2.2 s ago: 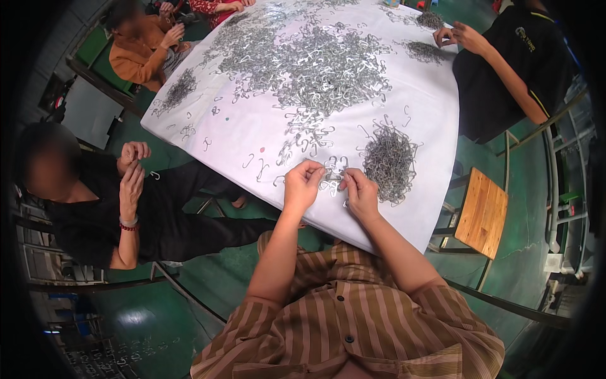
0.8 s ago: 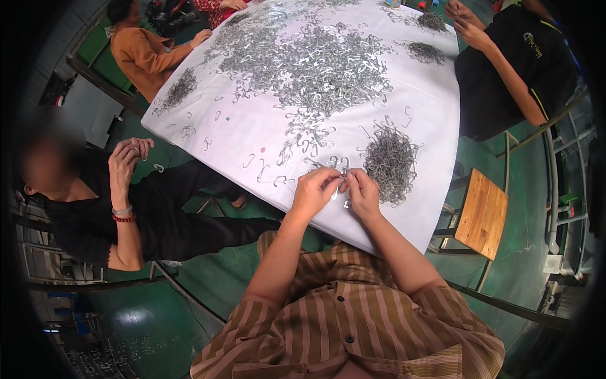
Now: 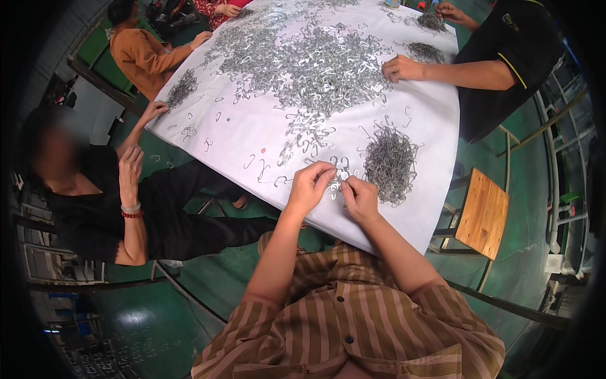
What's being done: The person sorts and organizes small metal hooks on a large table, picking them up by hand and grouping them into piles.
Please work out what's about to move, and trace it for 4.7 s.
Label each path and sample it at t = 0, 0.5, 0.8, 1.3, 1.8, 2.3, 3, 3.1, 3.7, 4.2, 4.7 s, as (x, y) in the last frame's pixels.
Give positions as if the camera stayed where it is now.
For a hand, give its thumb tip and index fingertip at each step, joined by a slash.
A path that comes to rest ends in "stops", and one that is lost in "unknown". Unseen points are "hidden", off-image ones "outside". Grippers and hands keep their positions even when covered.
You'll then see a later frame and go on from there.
left hand: (332, 175)/(333, 173) (335, 173)/(335, 171) (339, 171)/(341, 169) (329, 173)/(339, 166) (328, 175)/(336, 171) (330, 180)/(335, 173) (344, 168)/(346, 164) (341, 169)/(342, 165) (334, 175)/(336, 166) (332, 174)/(333, 169) (327, 186)/(330, 182)
right hand: (341, 184)/(345, 187) (351, 174)/(350, 173) (341, 182)/(342, 182) (350, 176)/(351, 180) (354, 174)/(355, 181) (347, 178)/(350, 182) (365, 168)/(363, 163) (358, 172)/(356, 164) (353, 173)/(353, 175) (351, 175)/(350, 175) (344, 180)/(339, 177)

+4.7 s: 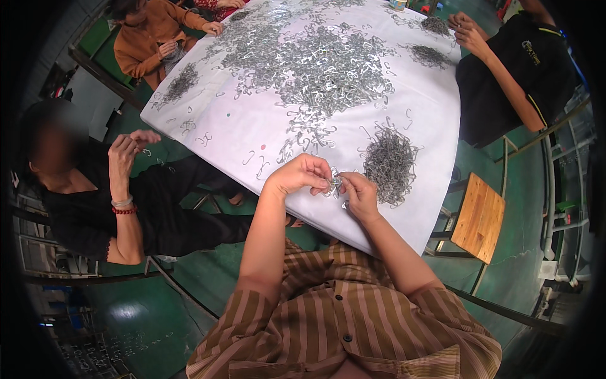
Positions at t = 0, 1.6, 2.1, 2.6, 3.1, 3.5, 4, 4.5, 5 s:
bunch of linked metal hooks: (336, 183) (344, 175) (349, 175) hidden hidden hidden hidden hidden hidden
left hand: (326, 185)/(329, 181) (332, 168)/(333, 167) (337, 163)/(334, 162) (218, 181)/(218, 179) (172, 328)/(174, 328) (172, 335)/(170, 340) (172, 331)/(172, 333) stops
right hand: (343, 180)/(338, 177) (353, 174)/(352, 174) (354, 173)/(352, 170) (364, 163)/(365, 154) (371, 157)/(372, 151) stops

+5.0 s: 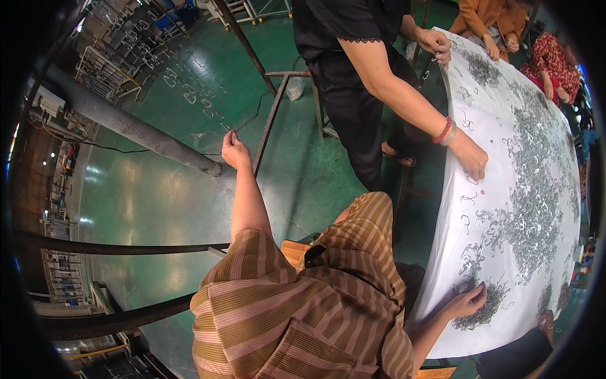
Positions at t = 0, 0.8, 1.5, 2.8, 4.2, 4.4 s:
bunch of linked metal hooks: hidden hidden hidden (460, 275) (433, 282) (428, 284)
small metal hook: (227, 127) (229, 129) (312, 138) (452, 270) hidden hidden
left hand: (235, 132)/(233, 131) (235, 133)/(233, 133) (306, 132)/(304, 130) (448, 269)/(450, 265) (446, 257)/(454, 258) (459, 278)/(464, 279)
right hand: (482, 287)/(485, 285) (483, 288)/(485, 286) (475, 287)/(478, 285) (460, 278)/(460, 277) (431, 286)/(434, 287) (425, 289)/(429, 289)

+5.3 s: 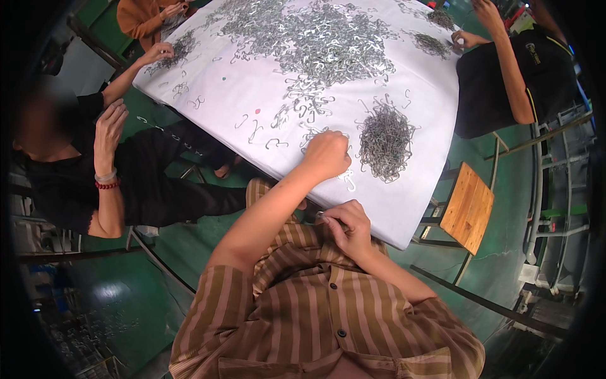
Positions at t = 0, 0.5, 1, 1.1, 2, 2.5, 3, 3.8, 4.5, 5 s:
bunch of linked metal hooks: (321, 217) (320, 207) (318, 209) (318, 210) (326, 205) (326, 211) (328, 219) (324, 211) (328, 203) (326, 204)
left hand: (342, 153)/(341, 152) (310, 206)/(308, 203) (314, 209)/(313, 207) (313, 210)/(312, 208) (322, 208)/(319, 207) (317, 207)/(319, 201) (362, 164)/(366, 163) (345, 156)/(344, 154) (325, 197)/(323, 195) (321, 200)/(323, 197)
right hand: (327, 219)/(328, 215) (328, 212)/(327, 209) (345, 201)/(347, 190) (353, 189)/(357, 178) (338, 206)/(340, 202) (329, 214)/(335, 212) (327, 221)/(330, 216) (324, 215)/(327, 211) (328, 206)/(333, 202) (325, 210)/(330, 205)

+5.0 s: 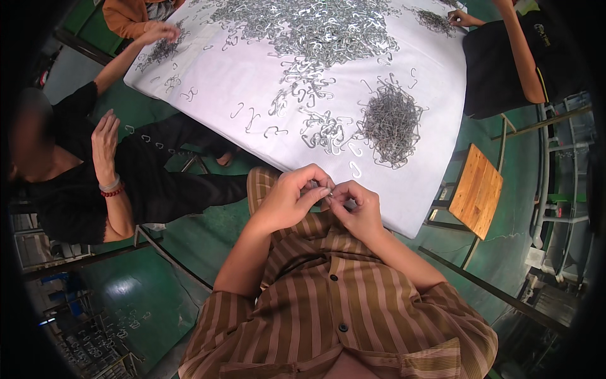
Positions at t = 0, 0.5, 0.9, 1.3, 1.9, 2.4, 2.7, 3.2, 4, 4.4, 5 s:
small metal hook: (355, 170) (355, 168) (345, 175) (335, 187) hidden hidden hidden hidden hidden hidden hidden
small metal hook: (355, 148) (355, 148) (355, 148) (355, 148) (355, 148) (355, 148) (355, 148) (355, 148) (343, 174) hidden hidden
left hand: (324, 190)/(326, 187) (322, 198)/(324, 194) (333, 196)/(332, 191) (328, 196)/(327, 191) (347, 147)/(345, 146) (329, 143)/(327, 142) (321, 171)/(321, 169) (321, 184)/(321, 181) (334, 191)/(331, 187) (332, 185)/(332, 179) (351, 138)/(351, 136)
right hand: (329, 200)/(334, 194) (358, 176)/(361, 169) (353, 180)/(351, 178) (344, 190)/(342, 188) (342, 200)/(340, 196) (341, 195)/(339, 192) (341, 190)/(339, 188) (346, 181)/(347, 175) (346, 178)/(348, 178) (342, 192)/(345, 190) (337, 199)/(340, 197)

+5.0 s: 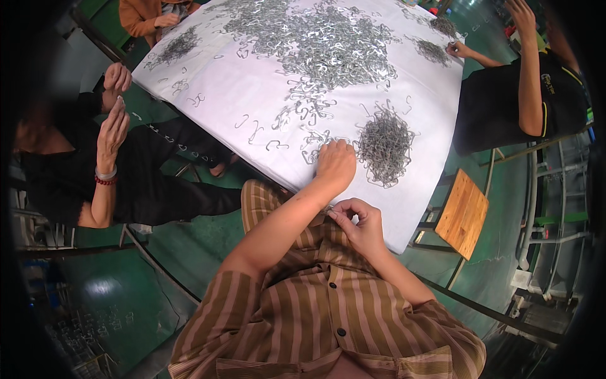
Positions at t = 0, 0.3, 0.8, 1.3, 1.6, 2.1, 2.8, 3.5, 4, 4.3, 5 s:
left hand: (347, 157)/(347, 155) (337, 162)/(336, 157) (323, 199)/(323, 196) (320, 202)/(323, 198) (323, 205)/(321, 201) (324, 207)/(324, 203) (323, 209)/(321, 203) (321, 199)/(325, 195) (355, 152)/(355, 151) (352, 154)/(348, 153) (352, 150)/(351, 149)
right hand: (332, 213)/(334, 210) (332, 209)/(335, 207) (330, 207)/(333, 206) (330, 208)/(334, 203) (334, 178)/(340, 167) (333, 176)/(340, 171) (330, 203)/(326, 195) (330, 209)/(331, 205) (330, 213)/(332, 210) (328, 211)/(329, 207) (329, 207)/(329, 201)

